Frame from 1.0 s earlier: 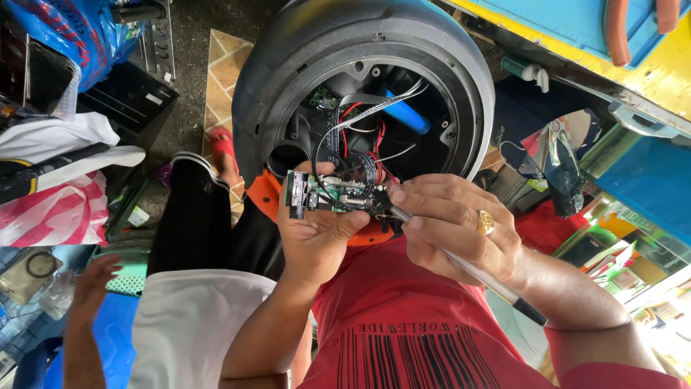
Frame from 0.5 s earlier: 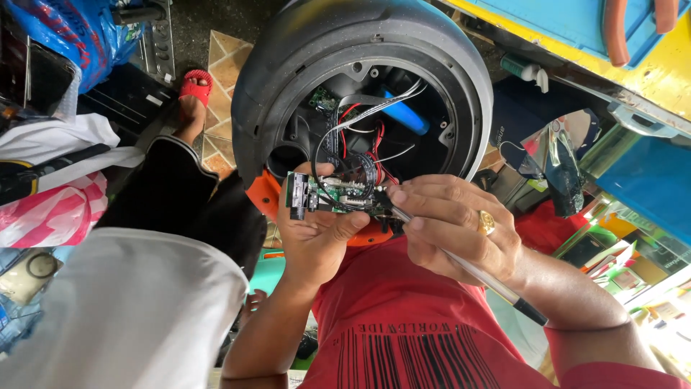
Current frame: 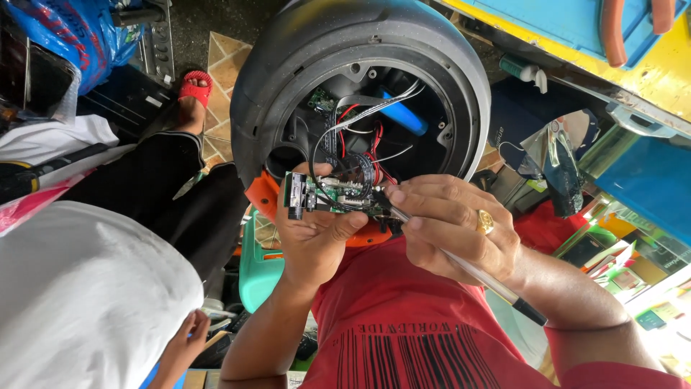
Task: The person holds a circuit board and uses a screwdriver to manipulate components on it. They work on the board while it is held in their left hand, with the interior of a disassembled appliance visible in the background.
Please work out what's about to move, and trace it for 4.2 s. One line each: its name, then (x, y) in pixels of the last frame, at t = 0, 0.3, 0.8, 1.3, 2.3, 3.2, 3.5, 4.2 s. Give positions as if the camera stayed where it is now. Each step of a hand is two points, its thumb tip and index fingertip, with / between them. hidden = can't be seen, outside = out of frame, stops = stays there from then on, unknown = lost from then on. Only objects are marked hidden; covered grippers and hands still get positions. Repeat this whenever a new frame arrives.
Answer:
green circuit board: (350, 198) (350, 197) (349, 198) (349, 200) (350, 196) (356, 198) (360, 199) (368, 195)
clear pen-like tool with black tip: (462, 263) (461, 262) (463, 262) (544, 195) (537, 181) (540, 169) (529, 171) (519, 173)
left hand: (363, 217)/(327, 169) (362, 216)/(327, 171) (361, 216)/(326, 171) (353, 212)/(323, 167) (352, 206)/(320, 162) (357, 214)/(318, 176) (360, 215)/(318, 179) (369, 218)/(335, 188)
right hand: (406, 225)/(419, 225) (405, 224)/(416, 224) (405, 228)/(416, 224) (502, 194)/(520, 180) (490, 183)/(499, 171) (498, 164)/(508, 154) (496, 164)/(507, 155) (488, 165)/(500, 158)

